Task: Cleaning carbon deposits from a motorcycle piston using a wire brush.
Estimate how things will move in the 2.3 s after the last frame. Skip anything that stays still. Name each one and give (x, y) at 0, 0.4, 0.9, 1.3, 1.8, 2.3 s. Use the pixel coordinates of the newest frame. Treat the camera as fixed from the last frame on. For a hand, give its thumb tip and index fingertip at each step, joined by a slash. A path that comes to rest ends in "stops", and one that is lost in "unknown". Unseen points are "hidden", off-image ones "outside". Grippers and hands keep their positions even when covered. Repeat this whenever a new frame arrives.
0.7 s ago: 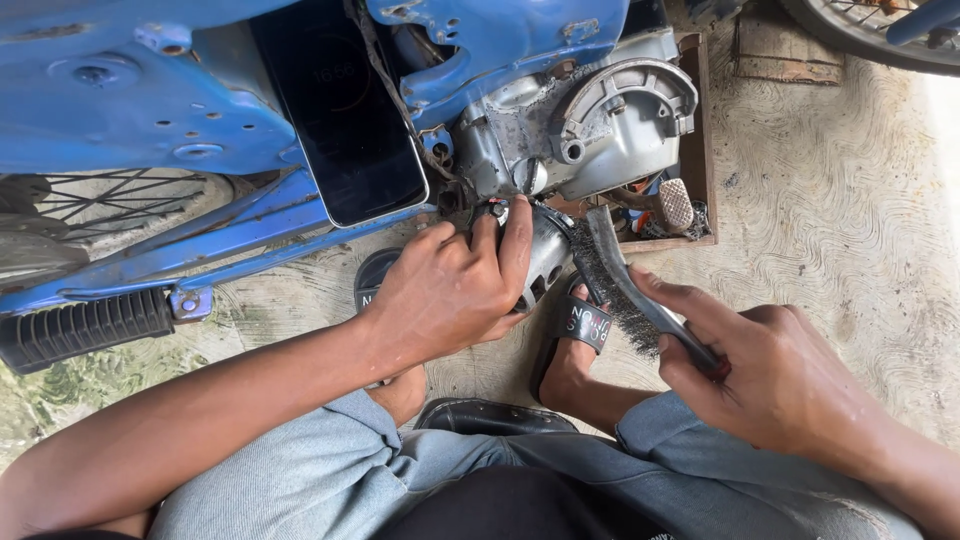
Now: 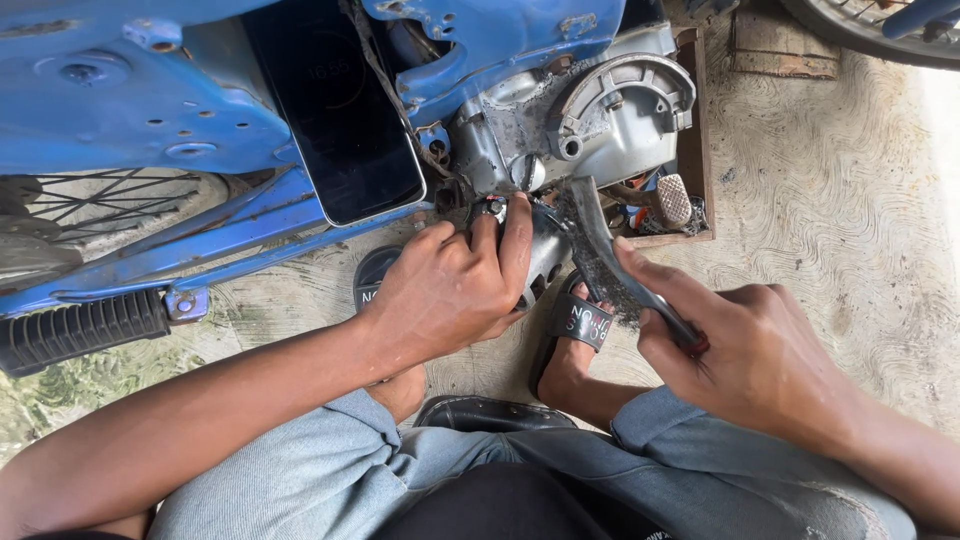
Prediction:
wire brush with black and red handle: (614, 273) (597, 229) (584, 202) (579, 171) (587, 185) (598, 242)
left hand: (502, 266)/(511, 186) (504, 269)/(515, 186) (499, 265)/(511, 188) (502, 262)/(513, 187) (515, 286)/(508, 192) (521, 293)/(508, 191)
right hand: (659, 320)/(629, 259) (640, 291)/(616, 215) (624, 259)/(604, 181) (616, 234)/(601, 163) (619, 245)/(612, 173) (638, 286)/(621, 225)

